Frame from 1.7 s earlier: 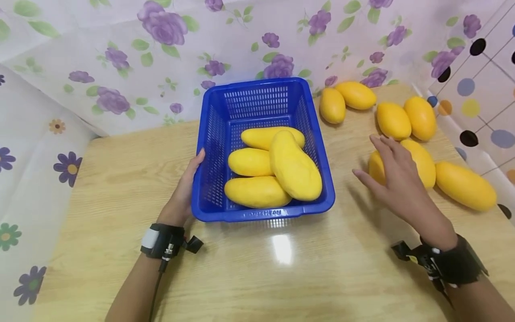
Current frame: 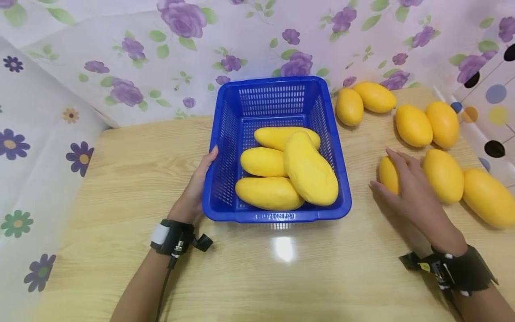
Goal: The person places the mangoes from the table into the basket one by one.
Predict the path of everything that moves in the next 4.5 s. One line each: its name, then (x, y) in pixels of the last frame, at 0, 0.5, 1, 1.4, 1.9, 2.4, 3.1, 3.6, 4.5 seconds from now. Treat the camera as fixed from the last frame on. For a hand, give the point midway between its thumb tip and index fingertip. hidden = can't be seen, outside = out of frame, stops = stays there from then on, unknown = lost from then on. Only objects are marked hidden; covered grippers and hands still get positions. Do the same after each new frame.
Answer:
small yellow mango: (393, 176) (392, 176) (386, 176) (382, 174) (384, 168) (381, 158) (362, 151) (346, 148) (313, 144)
right hand: (375, 165) (376, 165) (377, 168) (374, 165) (375, 159) (370, 150) (352, 145) (337, 143) (307, 139)

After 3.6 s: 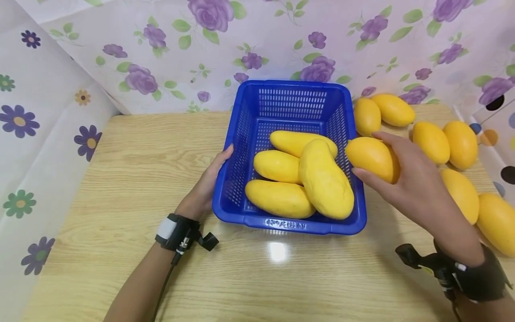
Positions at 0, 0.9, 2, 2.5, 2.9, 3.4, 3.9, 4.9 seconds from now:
small yellow mango: (373, 159) (346, 153) (289, 157) (274, 165) (266, 172) (259, 170) (259, 170) (267, 166)
right hand: (359, 152) (330, 146) (274, 155) (261, 163) (255, 171) (252, 170) (255, 168) (256, 169)

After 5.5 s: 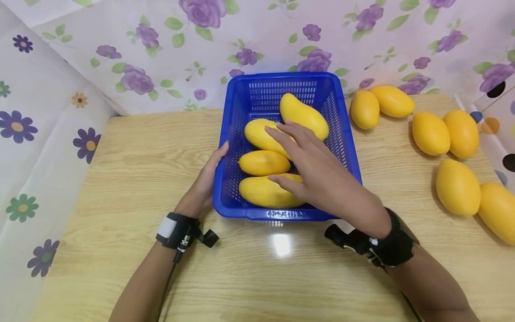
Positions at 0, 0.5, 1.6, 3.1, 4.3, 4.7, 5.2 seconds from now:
right hand: (267, 155) (286, 140) (345, 101) (356, 93) (352, 107) stops

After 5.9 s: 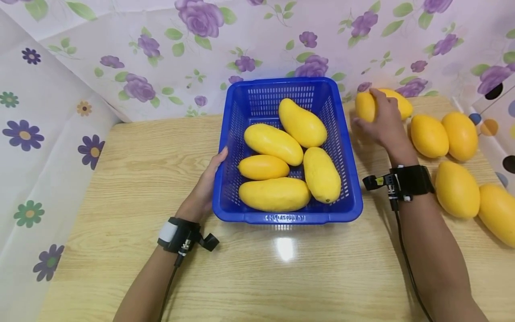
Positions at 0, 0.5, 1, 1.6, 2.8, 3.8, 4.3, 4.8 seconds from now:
short oval yellow mango: (367, 106) (370, 98) (368, 93) (349, 102) (284, 158) (287, 161) stops
right hand: (358, 104) (359, 94) (357, 89) (336, 99) (271, 155) (270, 158) (279, 151) (299, 134)

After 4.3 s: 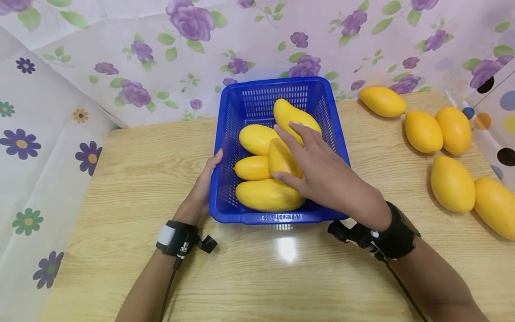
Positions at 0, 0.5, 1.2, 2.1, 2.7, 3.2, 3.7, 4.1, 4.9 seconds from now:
tapered yellow mango: (383, 101) (383, 101) (383, 101) (383, 101) (383, 101) (379, 100) (379, 100) (376, 100) (369, 105)
right hand: (272, 151) (291, 135) (322, 116) (355, 97) (359, 87) (368, 91) (368, 97) (369, 98) (363, 103)

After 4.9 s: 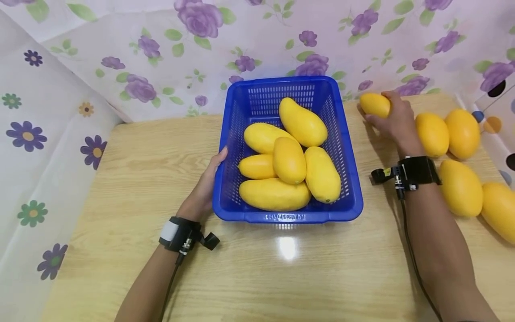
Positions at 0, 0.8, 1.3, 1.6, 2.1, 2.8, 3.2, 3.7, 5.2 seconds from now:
tapered yellow mango: (378, 106) (371, 97) (365, 93) (363, 92) (358, 95) (355, 95) (352, 96) (352, 97) (346, 102)
right hand: (371, 104) (363, 96) (358, 93) (356, 91) (350, 93) (346, 93) (344, 95) (343, 95) (339, 100)

